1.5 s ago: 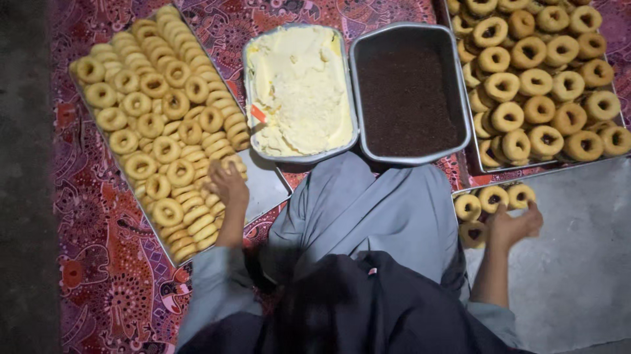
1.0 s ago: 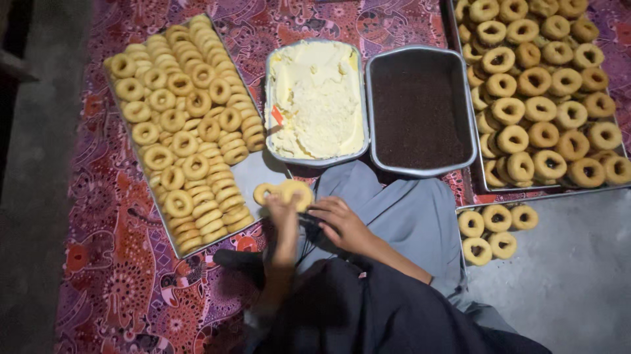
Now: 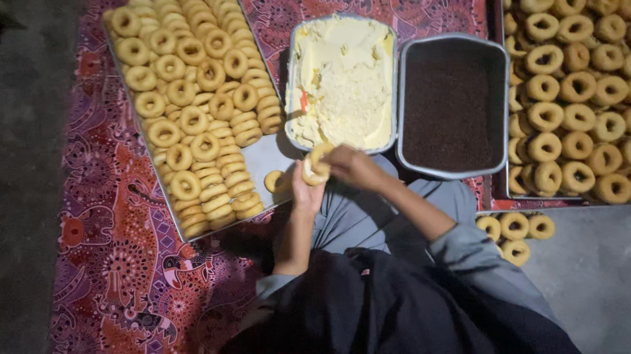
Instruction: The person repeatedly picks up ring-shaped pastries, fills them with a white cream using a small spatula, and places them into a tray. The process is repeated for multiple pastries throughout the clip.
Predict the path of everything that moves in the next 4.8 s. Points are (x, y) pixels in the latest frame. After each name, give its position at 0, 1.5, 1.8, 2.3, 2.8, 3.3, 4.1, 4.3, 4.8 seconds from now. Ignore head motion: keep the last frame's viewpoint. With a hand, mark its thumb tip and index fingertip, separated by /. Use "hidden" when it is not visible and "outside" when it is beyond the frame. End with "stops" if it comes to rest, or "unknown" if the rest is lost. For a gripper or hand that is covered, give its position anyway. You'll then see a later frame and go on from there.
golden ring pastry: (321, 157) (436, 146) (475, 135) (448, 122) (587, 235) (553, 248) (545, 252) stops
golden ring pastry: (314, 172) (396, 167) (442, 131) (440, 133) (571, 241) hidden hidden hidden hidden
golden ring pastry: (277, 181) (277, 181) (277, 181) (277, 181) (277, 181) (277, 181) (260, 157) (252, 148) (368, 215)
golden ring pastry: hidden hidden hidden hidden hidden hidden hidden (266, 155) (389, 202)
left hand: (296, 163)/(314, 154) (386, 158)/(397, 154) (445, 136)/(442, 129) (427, 121)/(440, 116) (389, 162)/(387, 153) (273, 187)/(274, 182) (255, 157)/(249, 142) (271, 165)/(261, 154) (365, 218)/(370, 200)
right hand: (336, 167)/(331, 156) (435, 153)/(437, 144) (487, 138)/(482, 132) (468, 125)/(481, 113) (573, 240)/(579, 234) (557, 244)/(568, 255) (594, 226)/(615, 218) (438, 223)/(442, 202) (396, 220)/(398, 202)

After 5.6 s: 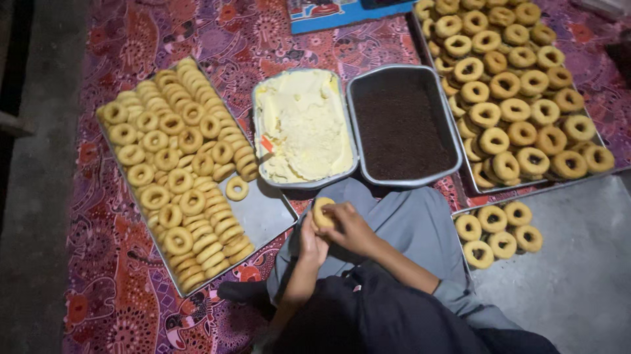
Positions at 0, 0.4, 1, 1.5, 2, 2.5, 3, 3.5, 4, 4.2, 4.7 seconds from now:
golden ring pastry: (319, 224) (301, 207) (296, 206) (300, 204) (295, 199) (314, 191) (303, 193) (346, 184) (385, 145) (390, 153) (464, 163)
golden ring pastry: (324, 211) (316, 163) (321, 168) (297, 190) (305, 186) (324, 192) (312, 177) (385, 141) (417, 147) (407, 131) (473, 150)
left hand: (308, 215)/(319, 206) (284, 207)/(299, 197) (292, 200)/(295, 197) (279, 195)/(300, 185) (276, 194)/(296, 183) (315, 203)/(309, 197) (294, 198)/(305, 185) (333, 181)/(344, 175) (384, 144)/(386, 146) (381, 142)/(393, 141) (399, 148)/(395, 140)
right hand: (329, 226)/(332, 209) (317, 184)/(314, 178) (329, 166)/(324, 160) (308, 200)/(302, 188) (315, 206)/(301, 190) (332, 179)/(325, 180) (323, 196)/(315, 183) (383, 156)/(379, 147) (428, 146)/(425, 138) (415, 148)/(414, 136) (479, 158)/(478, 155)

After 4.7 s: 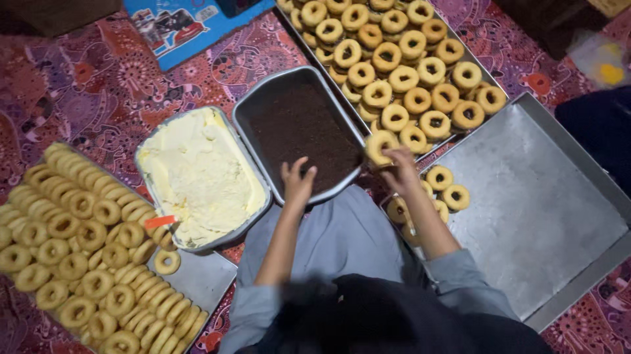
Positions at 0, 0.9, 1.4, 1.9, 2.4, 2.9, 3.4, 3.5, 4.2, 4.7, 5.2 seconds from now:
golden ring pastry: (382, 147) (459, 168) stops
golden ring pastry: (167, 262) (167, 262) (161, 268) (242, 286) (256, 282) (238, 287) (219, 253) (225, 253) (229, 253) (232, 262) (252, 262)
golden ring pastry: hidden hidden hidden hidden (267, 274) (207, 283) (196, 224) (198, 241) (211, 239) (222, 273) (260, 265)
left hand: (311, 170)/(305, 160) (206, 266)/(200, 262) (183, 255)/(165, 241) (237, 287)/(224, 292) (244, 292)/(235, 281) (207, 290)/(220, 273) (193, 263)/(207, 251) (197, 262)/(212, 246) (201, 266)/(216, 244) (211, 271)/(221, 250) (254, 290)/(250, 284)
right hand: (389, 153)/(389, 148) (447, 170)/(470, 156) (378, 195)/(388, 181) (288, 247)/(315, 223) (280, 277)/(276, 258) (215, 289)/(203, 281) (204, 245)/(198, 238) (205, 252)/(199, 244) (220, 257)/(211, 248) (247, 286)/(231, 277) (268, 264)/(262, 247)

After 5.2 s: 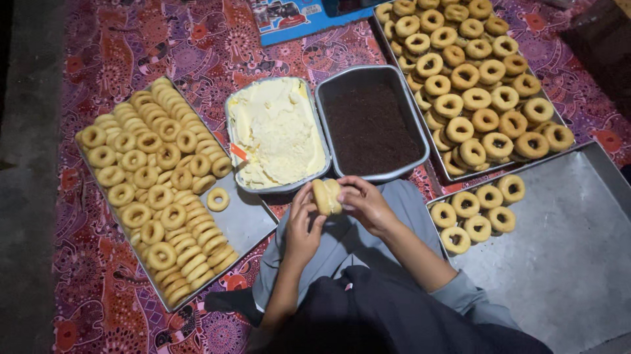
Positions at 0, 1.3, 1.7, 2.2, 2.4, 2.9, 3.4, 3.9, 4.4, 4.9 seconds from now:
golden ring pastry: (321, 197) (371, 142) (368, 146) (440, 152) (527, 177) hidden hidden hidden hidden hidden
golden ring pastry: (333, 196) (399, 140) (377, 124) (449, 143) (538, 169) (542, 176) (529, 180) stops
golden ring pastry: (218, 200) (218, 200) (218, 200) (218, 200) (218, 200) (218, 200) (218, 200) (218, 200) (216, 192) (216, 186)
left hand: (323, 216)/(320, 209) (370, 145)/(368, 145) (358, 145)/(367, 139) (386, 147)/(377, 130) (378, 149)/(368, 130) (360, 160)/(354, 145) (307, 178)/(296, 167) (221, 221)/(212, 218) (216, 192)/(207, 200) (221, 191)/(207, 181)
right hand: (339, 198)/(336, 184) (412, 143)/(406, 134) (384, 140)/(383, 127) (455, 148)/(453, 144) (537, 171)/(539, 170) (544, 175)/(562, 180) (629, 159)/outside (356, 224)/(352, 212) (313, 243)/(306, 230) (318, 233)/(311, 220)

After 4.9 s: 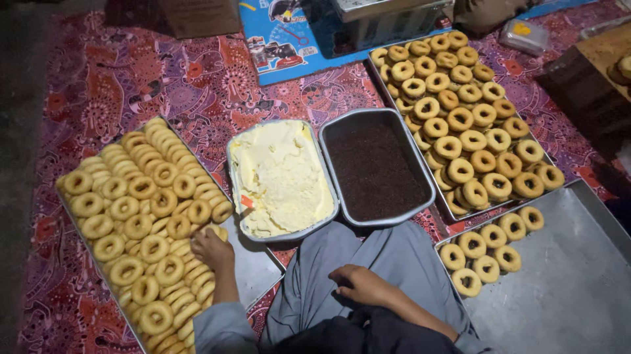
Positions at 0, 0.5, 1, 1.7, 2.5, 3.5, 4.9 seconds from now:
golden ring pastry: (217, 234) (313, 278) (317, 286) (275, 240) (281, 222) (298, 222) (390, 190)
golden ring pastry: hidden (334, 277) (318, 286) (287, 164) (282, 201) (315, 220) (397, 178)
left hand: (224, 239)/(210, 230) (311, 277)/(314, 271) (300, 272)/(313, 263) (252, 243)/(274, 230) (264, 226)/(276, 211) (286, 227)/(296, 214) (376, 186)/(383, 185)
right hand: (340, 290)/(331, 275) (334, 283)/(333, 257) (312, 281)/(312, 268) (292, 179)/(284, 173) (294, 210)/(289, 201) (328, 231)/(319, 221) (410, 181)/(409, 175)

